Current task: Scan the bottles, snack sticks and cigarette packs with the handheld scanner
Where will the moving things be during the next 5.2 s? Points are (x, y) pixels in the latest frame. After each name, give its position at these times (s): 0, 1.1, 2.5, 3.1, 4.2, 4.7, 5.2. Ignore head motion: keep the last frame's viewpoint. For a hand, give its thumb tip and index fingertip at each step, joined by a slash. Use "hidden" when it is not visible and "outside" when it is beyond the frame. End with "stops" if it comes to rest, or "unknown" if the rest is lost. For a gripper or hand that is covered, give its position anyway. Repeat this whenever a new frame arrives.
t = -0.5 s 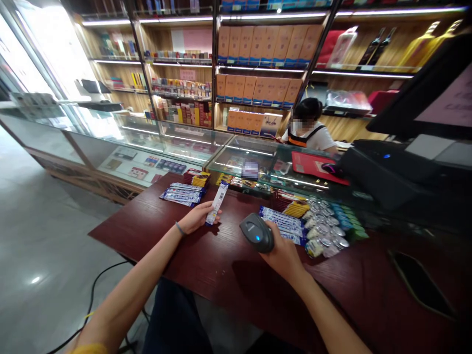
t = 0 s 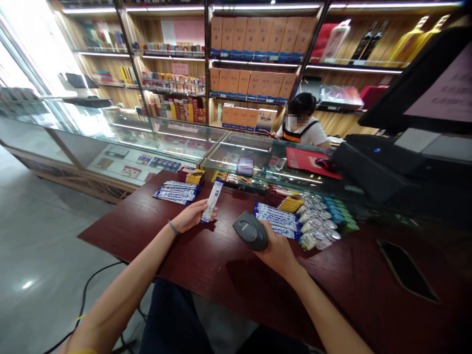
gray handheld barcode scanner: (251, 231) hidden (340, 211) (322, 211) (260, 227) (269, 219) (271, 218)
blue and white snack stick: (212, 200) (285, 228) (285, 231) (282, 230) hidden hidden hidden
blue and white snack stick: hidden hidden hidden hidden (181, 191) (239, 195) (237, 198)
left hand: (211, 205)/(215, 202) (273, 231)/(277, 229) (274, 236)/(278, 231) (246, 206)/(250, 198) (182, 196)/(186, 193) (237, 196)/(239, 196) (236, 200)/(238, 199)

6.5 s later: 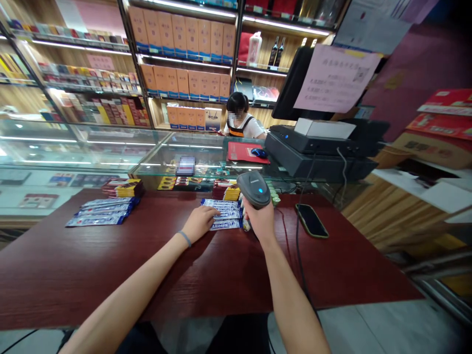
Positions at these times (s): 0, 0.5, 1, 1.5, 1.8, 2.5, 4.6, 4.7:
gray handheld barcode scanner: (254, 189) (238, 198) (222, 208) (206, 217) (200, 221) (204, 217) (255, 189) (257, 189)
blue and white snack stick: hidden hidden hidden (102, 216) (100, 219) (125, 205) (223, 206) (224, 206)
left hand: (214, 219)/(222, 216) (215, 218)/(221, 214) (160, 204)/(165, 196) (103, 219)/(109, 209) (100, 225)/(105, 218) (121, 201)/(126, 205) (218, 211)/(222, 208) (220, 209)/(224, 206)

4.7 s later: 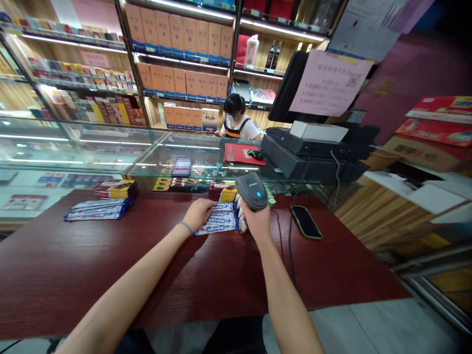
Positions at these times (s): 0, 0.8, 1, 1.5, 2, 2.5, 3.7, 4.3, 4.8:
gray handheld barcode scanner: (252, 191) (232, 199) (227, 201) (194, 219) (191, 226) (194, 223) (233, 198) (251, 192) hidden
blue and white snack stick: hidden hidden hidden hidden (101, 210) (121, 203) (190, 198) (220, 207) (219, 206)
left hand: (215, 211)/(220, 207) (193, 201)/(197, 198) (157, 201)/(162, 196) (97, 213)/(104, 199) (96, 217)/(108, 207) (122, 207)/(124, 202) (181, 206)/(187, 199) (212, 213)/(218, 210) (208, 209)/(214, 205)

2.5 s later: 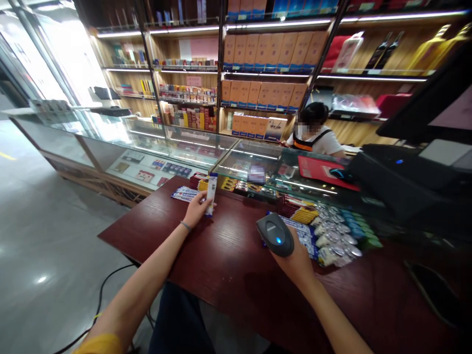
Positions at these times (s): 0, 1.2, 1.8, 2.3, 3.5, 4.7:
gray handheld barcode scanner: (275, 234) (328, 223) (360, 224) hidden (239, 208) (278, 219)
blue and white snack stick: (211, 195) (269, 207) (295, 226) (295, 224) hidden hidden
blue and white snack stick: hidden hidden hidden hidden (191, 194) (245, 196)
left hand: (212, 198)/(211, 194) (261, 213)/(265, 206) (285, 228)/(291, 228) (282, 223)/(289, 221) (196, 195)/(199, 191) (244, 192)/(246, 195)
right hand: (272, 243)/(276, 229) (313, 231)/(323, 219) (341, 229)/(351, 222) unknown

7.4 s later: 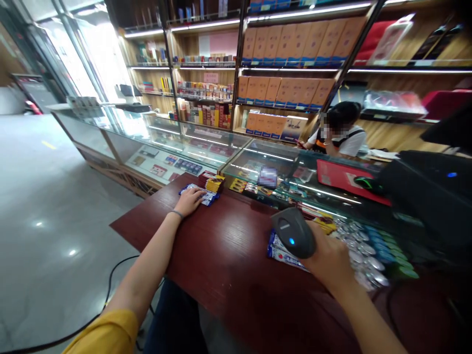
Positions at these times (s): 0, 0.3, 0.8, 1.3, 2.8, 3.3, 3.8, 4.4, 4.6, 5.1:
gray handheld barcode scanner: (312, 230) (284, 235) (291, 237) (286, 231) (377, 220) (438, 241) (416, 236) (313, 221) (297, 223) (290, 225)
blue and white snack stick: (199, 195) (200, 194) (213, 186) (245, 206) (290, 238) (308, 248) (310, 249) hidden hidden hidden
left hand: (204, 198)/(207, 193) (203, 197)/(206, 195) (213, 184)/(215, 180) (245, 204)/(249, 197) (278, 237)/(284, 231) (301, 250)/(307, 250) (298, 245)/(303, 241) (213, 198)/(217, 194) (204, 196)/(208, 190) (202, 196)/(207, 193)

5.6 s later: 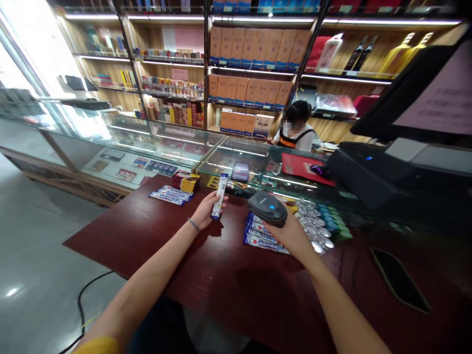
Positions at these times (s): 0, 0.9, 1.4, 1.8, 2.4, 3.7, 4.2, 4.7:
gray handheld barcode scanner: (268, 208) (292, 204) (334, 203) (368, 204) (359, 203) (258, 213) stops
blue and white snack stick: (219, 197) (240, 204) (272, 220) (277, 218) (277, 220) hidden hidden hidden
red and yellow snack packet: hidden hidden hidden hidden hidden (187, 178) (190, 180) (215, 197)
left hand: (222, 196)/(223, 194) (235, 213)/(235, 201) (262, 221)/(268, 217) (270, 216)/(275, 214) (270, 215)/(276, 215) (190, 191)/(195, 178) (189, 181)/(190, 175) (212, 199)/(210, 194)
right hand: (263, 222)/(265, 207) (289, 218)/(287, 199) (328, 218)/(324, 201) (354, 220)/(354, 208) (347, 220)/(346, 210) (252, 226)/(251, 211) (256, 223)/(256, 210) (257, 227)/(261, 210)

